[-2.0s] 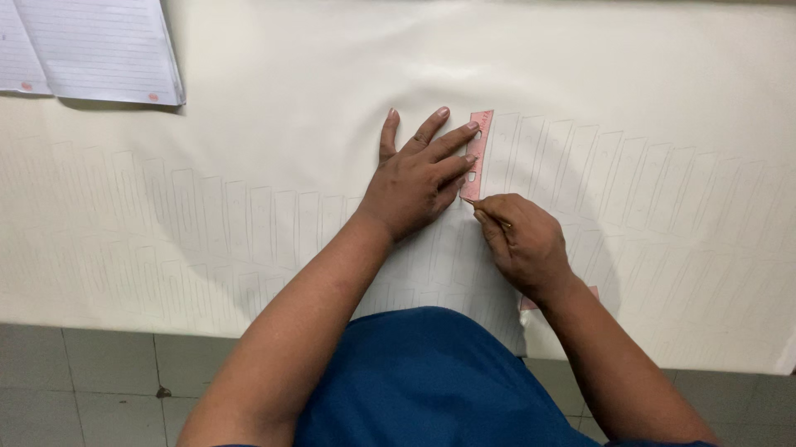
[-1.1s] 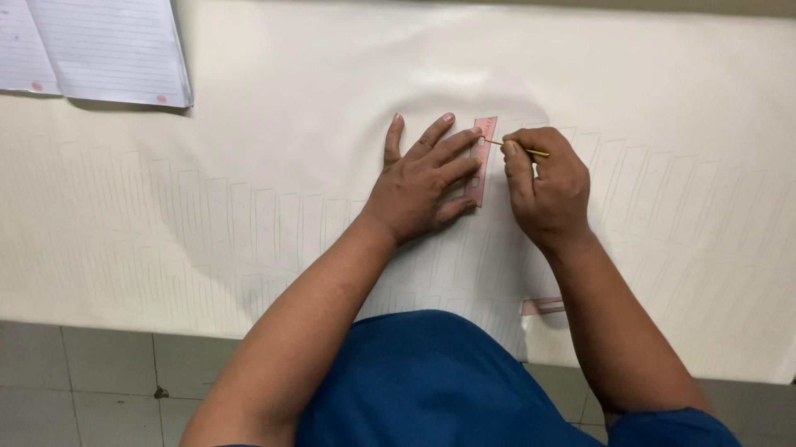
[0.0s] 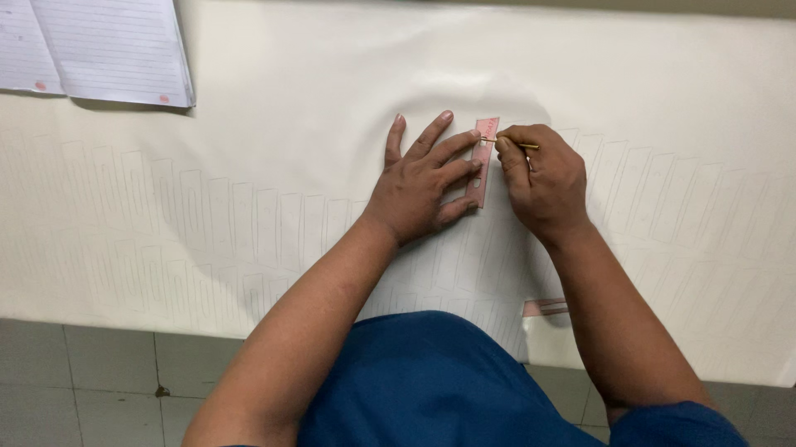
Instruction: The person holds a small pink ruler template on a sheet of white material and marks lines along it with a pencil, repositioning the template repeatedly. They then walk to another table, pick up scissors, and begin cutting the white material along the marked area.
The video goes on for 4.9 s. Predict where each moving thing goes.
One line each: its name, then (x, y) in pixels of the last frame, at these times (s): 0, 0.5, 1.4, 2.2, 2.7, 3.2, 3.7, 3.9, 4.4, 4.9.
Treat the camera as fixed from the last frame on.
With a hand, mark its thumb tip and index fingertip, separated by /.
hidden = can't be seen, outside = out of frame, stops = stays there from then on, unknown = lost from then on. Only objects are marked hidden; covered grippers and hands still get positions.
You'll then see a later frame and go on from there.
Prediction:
pink template with small holes: (480, 163) (481, 161) (481, 162) (478, 160) (456, 158) (457, 157) (458, 157) stops
thin gold marking pencil: (510, 143) (514, 175) (511, 177) (540, 169) (537, 183) (534, 184) (532, 183) (531, 176) (477, 136) (479, 112)
left hand: (477, 207)/(479, 170) (475, 206)/(475, 171) (477, 206)/(470, 175) (471, 205)/(465, 176) (448, 196)/(449, 168) (449, 196)/(459, 154) (449, 196)/(459, 153) (450, 195)/(461, 153) (457, 198)/(466, 157) (458, 197)/(467, 154)
right hand: (502, 140)/(504, 139) (510, 172)/(508, 170) (505, 176)/(504, 172) (538, 160)/(527, 167) (544, 172)/(530, 181) (540, 173)/(527, 181) (536, 170)/(525, 180) (536, 164)/(522, 173) (470, 134)/(474, 130) (471, 107)/(477, 106)

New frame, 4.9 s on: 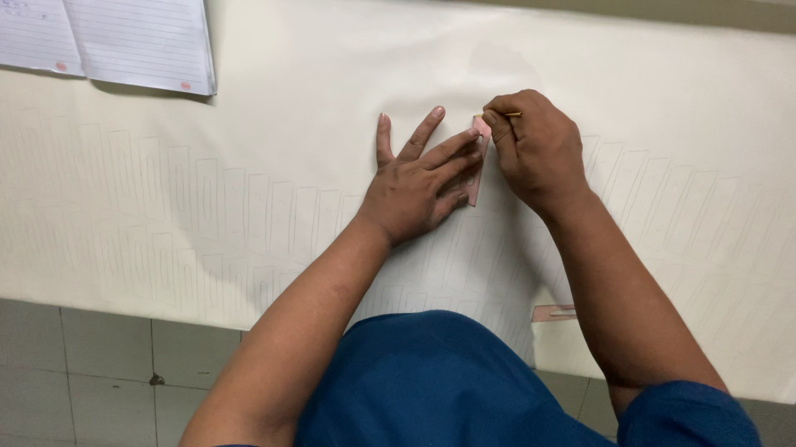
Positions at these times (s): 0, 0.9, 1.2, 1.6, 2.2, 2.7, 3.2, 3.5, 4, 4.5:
thin gold marking pencil: (498, 115) (497, 219) (496, 221) (484, 213) (505, 156) (499, 193) (517, 146) (509, 146) (509, 167) (504, 169)
left hand: (470, 199)/(481, 157) (467, 195)/(471, 176) (466, 184)/(468, 177) (456, 206)/(470, 173) (472, 205)/(477, 129) (474, 202)/(478, 151) (472, 205)/(471, 176) (475, 203)/(472, 176) (473, 203)/(469, 173) (471, 202)/(459, 183)
right hand: (489, 110)/(495, 109) (493, 221)/(492, 216) (490, 221)/(489, 216) (474, 212)/(474, 207) (496, 150)/(497, 149) (489, 189)/(488, 189) (514, 146)/(512, 143) (502, 145)/(500, 141) (504, 162)/(502, 160) (495, 166)/(497, 166)

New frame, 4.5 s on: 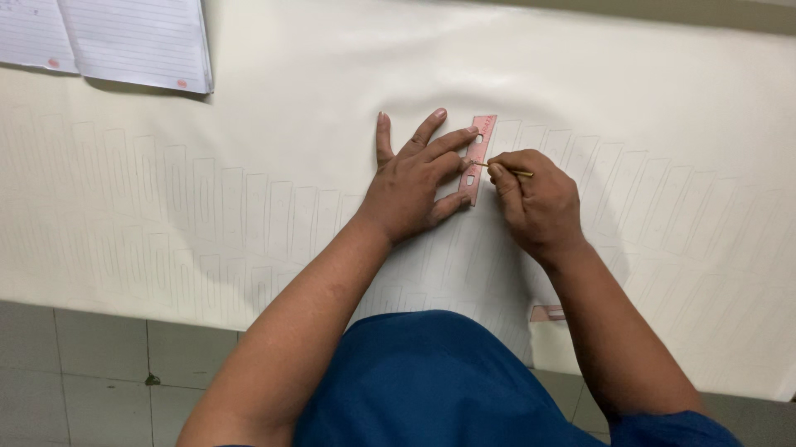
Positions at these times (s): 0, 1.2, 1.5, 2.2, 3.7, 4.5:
pink template with small holes: (476, 160) (421, 137) (449, 137) (458, 154) (461, 163) (462, 161)
thin gold marking pencil: (502, 169) (480, 244) (494, 238) (491, 251) (493, 125) (483, 205)
left hand: (470, 202)/(458, 182) (416, 168)/(426, 137) (451, 170)/(465, 120) (449, 188)/(460, 142) (447, 197)/(461, 153) (448, 196)/(460, 153)
right hand: (494, 166)/(496, 166) (478, 246)/(479, 224) (490, 243)/(495, 224) (490, 260)/(492, 246) (496, 119)/(489, 116) (483, 204)/(482, 202)

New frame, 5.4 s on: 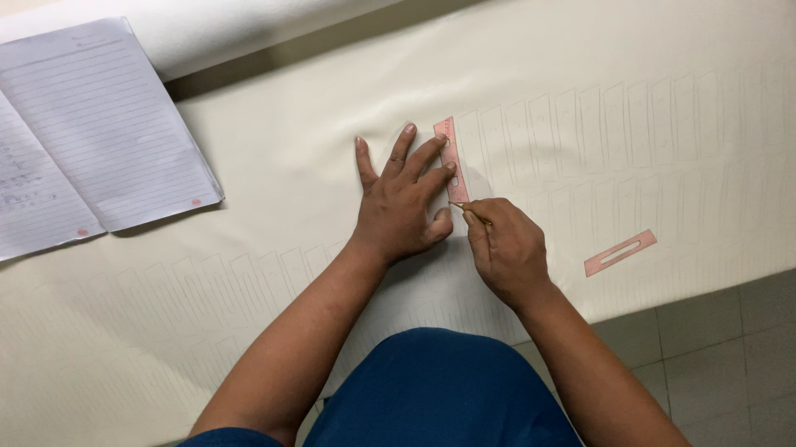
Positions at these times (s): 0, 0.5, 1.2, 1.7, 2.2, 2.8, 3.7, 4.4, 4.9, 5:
pink template with small holes: (451, 160) (452, 160) (453, 162) (455, 164) (453, 162) (453, 163) (454, 163) (428, 165) stops
thin gold marking pencil: (473, 214) (461, 159) (461, 134) (473, 147) (486, 168) (481, 189) (479, 174) (513, 223) stops
left hand: (440, 213)/(447, 174) (459, 199)/(438, 140) (461, 198)/(449, 173) (458, 202)/(449, 170) (458, 202)/(444, 176) (458, 203)/(444, 178) (457, 204)/(446, 178) (432, 206)/(429, 168) (428, 207)/(422, 167) (431, 207)/(423, 166)
right hand: (468, 212)/(469, 210) (458, 159)/(458, 153) (451, 131)/(455, 128) (471, 144)/(470, 142) (486, 165)/(483, 164) (479, 187)/(481, 185) (475, 171)/(477, 169) (525, 203)/(508, 213) (517, 203)/(504, 212) (516, 203)/(503, 211)

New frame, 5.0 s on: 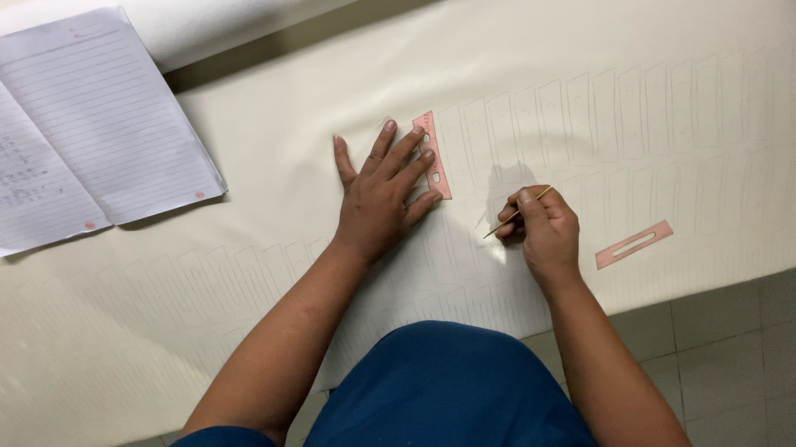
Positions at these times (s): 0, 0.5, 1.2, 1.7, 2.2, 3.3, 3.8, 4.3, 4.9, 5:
thin gold marking pencil: (517, 212) (516, 214) (481, 133) (450, 115) (462, 113) (465, 215) (451, 168) (456, 150) (465, 138) (463, 141)
left hand: (437, 198)/(429, 156) (439, 200)/(431, 159) (439, 194)/(433, 159) (441, 193)/(438, 155) (444, 192)/(438, 157) (424, 199)/(440, 170) (452, 194)/(432, 140) (453, 193)/(440, 166) stops
right hand: (525, 193)/(512, 202) (523, 194)/(512, 203) (483, 134)/(474, 129) (447, 113)/(444, 109) (456, 108)/(459, 108) (459, 217)/(456, 211) (442, 165)/(440, 160) (450, 148)/(450, 146) (460, 135)/(460, 133) (459, 138)/(459, 136)

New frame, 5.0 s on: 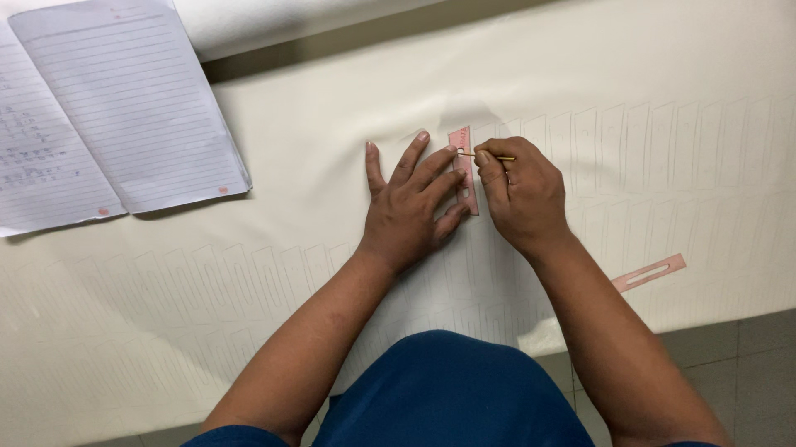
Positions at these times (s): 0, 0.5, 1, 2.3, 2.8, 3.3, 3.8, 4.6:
pink template with small holes: (464, 171) (463, 170) (463, 171) (463, 170) (460, 169) (433, 169) stops
thin gold marking pencil: (488, 156) (485, 163) (493, 200) (490, 187) (516, 190) (517, 213) stops
left hand: (467, 208)/(459, 181) (464, 207)/(457, 179) (462, 208)/(453, 185) (464, 209)/(452, 190) (461, 206)/(467, 178) (432, 208)/(434, 183) stops
right hand: (484, 153)/(483, 151) (480, 162)/(481, 159) (489, 200)/(487, 197) (484, 186)/(483, 181) (517, 178)/(505, 186) (525, 199)/(511, 210) (519, 202)/(506, 211) (519, 201)/(505, 211)

